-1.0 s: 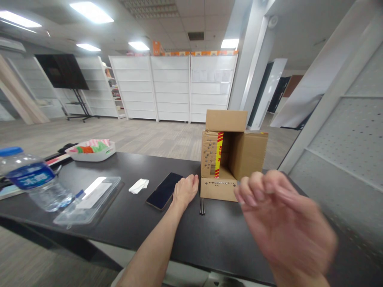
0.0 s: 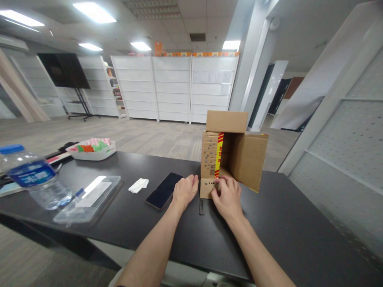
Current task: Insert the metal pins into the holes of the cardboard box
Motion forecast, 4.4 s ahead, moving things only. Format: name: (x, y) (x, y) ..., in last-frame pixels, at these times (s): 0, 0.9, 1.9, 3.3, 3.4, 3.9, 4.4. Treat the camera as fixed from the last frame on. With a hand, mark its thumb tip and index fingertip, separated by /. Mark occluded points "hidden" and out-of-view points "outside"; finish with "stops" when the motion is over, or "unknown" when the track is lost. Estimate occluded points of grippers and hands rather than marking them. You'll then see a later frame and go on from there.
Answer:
dark metal pin: (215, 183) (214, 183) (204, 206) (204, 211) stops
right hand: (217, 188)/(215, 183) (217, 186)/(216, 185) (212, 214)/(209, 212) (207, 218)/(201, 215) (206, 217)/(201, 215) stops

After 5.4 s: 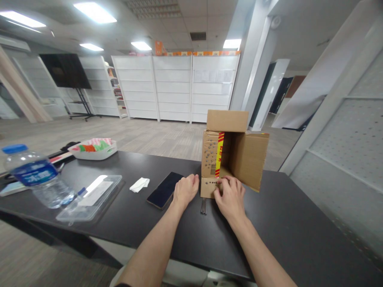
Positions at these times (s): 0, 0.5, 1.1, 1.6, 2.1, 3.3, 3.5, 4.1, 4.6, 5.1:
dark metal pin: hidden (217, 184) (217, 183) (217, 183) (209, 207) stops
right hand: (220, 189)/(218, 184) (220, 187)/(218, 182) (221, 183)/(218, 183) (219, 185)/(217, 183) (214, 210)/(211, 212) (212, 216)/(207, 217) (212, 215)/(208, 216) (222, 189)/(221, 187) (222, 187)/(220, 183) (222, 185)/(221, 184)

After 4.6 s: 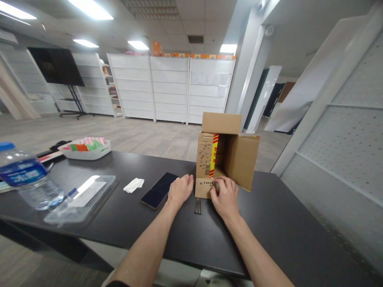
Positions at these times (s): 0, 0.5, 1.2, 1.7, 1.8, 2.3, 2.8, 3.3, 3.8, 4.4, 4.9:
dark metal pin: hidden (213, 183) (213, 181) (213, 181) (212, 183) (202, 198) (205, 201) (203, 204) (201, 207) stops
right hand: (216, 187)/(214, 183) (216, 186)/(214, 184) (216, 183)/(215, 183) (218, 186)/(213, 182) (216, 187)/(213, 184) (207, 202)/(202, 198) (210, 197)/(209, 199) (206, 204)/(206, 206) (208, 216)/(205, 218) (210, 217)/(205, 218) (208, 216)/(203, 215)

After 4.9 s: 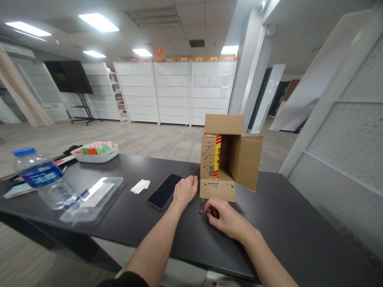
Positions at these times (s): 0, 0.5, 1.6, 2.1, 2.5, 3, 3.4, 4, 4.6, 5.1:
right hand: (213, 216)/(208, 216) (214, 203)/(212, 204) (222, 187)/(221, 185) (223, 186)/(221, 185) (223, 186)/(221, 184) (224, 186)/(221, 185) (223, 186)/(221, 185) (223, 185)/(221, 184) (226, 183)/(225, 180) (223, 188)/(221, 187)

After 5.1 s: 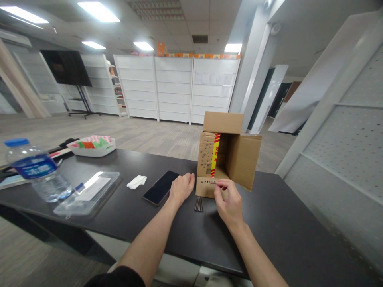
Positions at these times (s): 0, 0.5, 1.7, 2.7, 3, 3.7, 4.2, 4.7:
dark metal pin: (216, 184) (210, 188) (203, 206) stops
right hand: (219, 186)/(217, 186) (214, 190)/(210, 188) (210, 214)/(206, 214) (205, 212)/(204, 206) (205, 213)/(201, 205) stops

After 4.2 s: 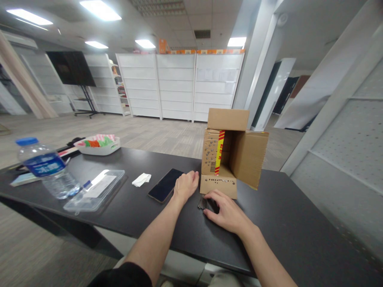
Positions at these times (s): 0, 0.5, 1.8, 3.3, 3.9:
right hand: (207, 211)/(204, 201) (208, 209)/(205, 201) (223, 187)/(222, 176) (224, 185)/(220, 179) (225, 181)/(220, 178)

